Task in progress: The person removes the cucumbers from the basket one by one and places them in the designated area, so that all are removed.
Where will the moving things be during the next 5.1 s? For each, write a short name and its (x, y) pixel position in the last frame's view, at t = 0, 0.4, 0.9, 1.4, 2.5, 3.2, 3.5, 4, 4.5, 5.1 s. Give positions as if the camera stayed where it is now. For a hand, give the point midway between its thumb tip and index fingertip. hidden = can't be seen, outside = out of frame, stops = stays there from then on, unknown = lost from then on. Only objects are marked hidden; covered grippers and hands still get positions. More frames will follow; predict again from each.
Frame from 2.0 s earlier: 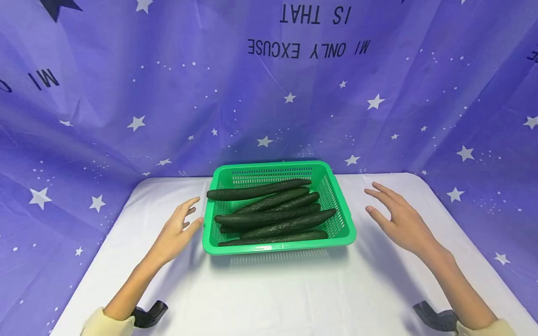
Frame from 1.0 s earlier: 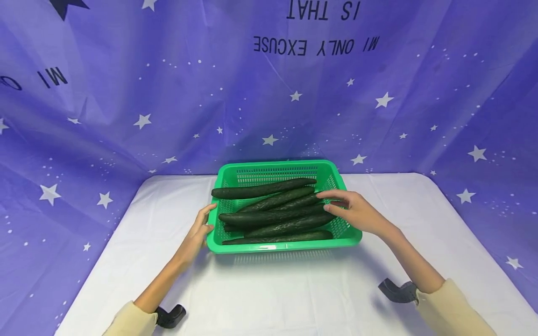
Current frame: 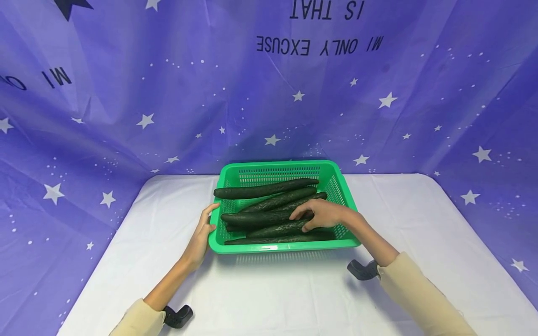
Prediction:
dark green cucumber: (296, 226) (296, 227) (296, 225) (298, 218) (383, 187) (390, 213) (391, 218) stops
right hand: (296, 227) (295, 229) (294, 225) (298, 217) (380, 185) (385, 207) (386, 212) stops

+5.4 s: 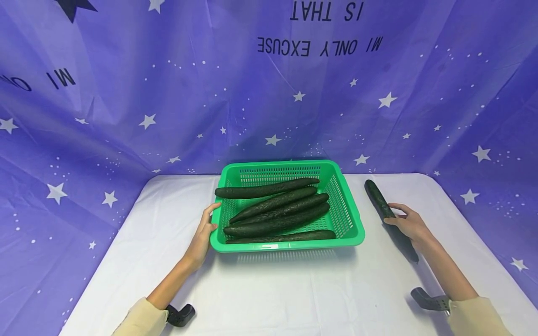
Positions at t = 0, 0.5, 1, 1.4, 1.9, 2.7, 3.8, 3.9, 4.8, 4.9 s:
tapered dark green cucumber: (282, 237) (282, 237) (282, 237) (282, 237) (282, 237) (283, 238) (288, 225) (288, 217) (346, 185) (358, 186)
right hand: (390, 214) (390, 200) (350, 195) (312, 218) (298, 233) (299, 239) (304, 219) (306, 213) (362, 192) (371, 193)

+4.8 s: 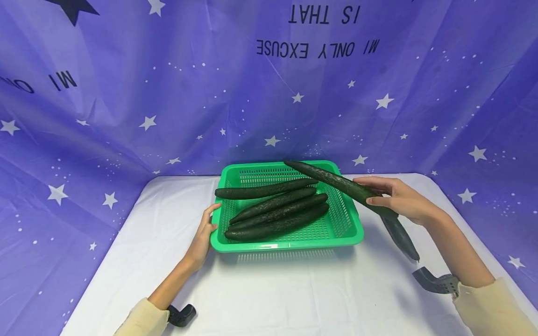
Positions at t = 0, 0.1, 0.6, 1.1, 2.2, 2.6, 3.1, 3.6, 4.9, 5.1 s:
tapered dark green cucumber: (344, 185) (356, 186) (392, 188) (409, 203) (404, 217) stops
right hand: (361, 192) (370, 192) (400, 195) (412, 209) (411, 223) (408, 211) (365, 190) (318, 199) (282, 227) (282, 228)

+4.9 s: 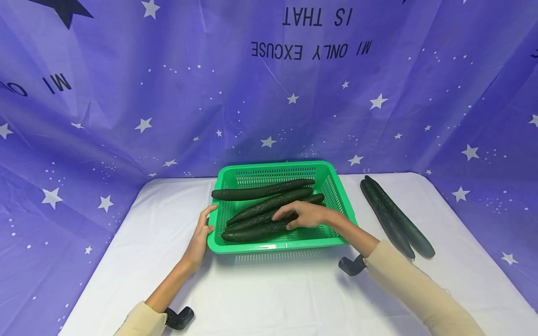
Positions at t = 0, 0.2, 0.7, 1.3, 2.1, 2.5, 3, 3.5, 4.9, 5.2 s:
long dark green cucumber: (276, 228) (276, 229) (277, 232) (275, 226) (304, 178) (346, 174) (391, 184) (419, 203) (416, 219) (417, 219)
right hand: (279, 227) (278, 228) (277, 231) (275, 224) (307, 180) (341, 173) (385, 179) (410, 194) (412, 210) (413, 210)

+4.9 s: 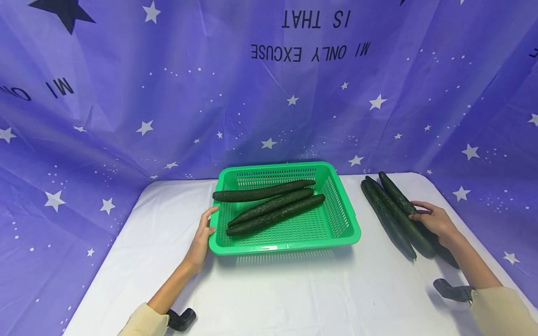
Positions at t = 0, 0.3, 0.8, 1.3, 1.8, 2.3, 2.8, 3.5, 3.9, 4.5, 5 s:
long curved dark green cucumber: (264, 192) (264, 192) (264, 192) (264, 192) (264, 192) (264, 192) (264, 192) (265, 193) (265, 194) (266, 190) (277, 174)
right hand: (413, 210) (413, 210) (406, 191) (357, 181) (302, 183) (280, 179) (271, 180) (266, 193) (266, 193) (270, 190) (279, 173)

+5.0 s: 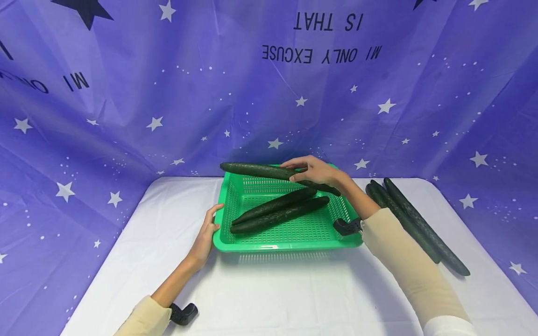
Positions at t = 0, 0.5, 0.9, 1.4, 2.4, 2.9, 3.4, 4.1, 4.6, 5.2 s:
long curved dark green cucumber: (283, 174) (316, 149) (359, 153) (416, 170) hidden hidden (437, 225) stops
right hand: (285, 173) (319, 150) (360, 154) (414, 169) unknown

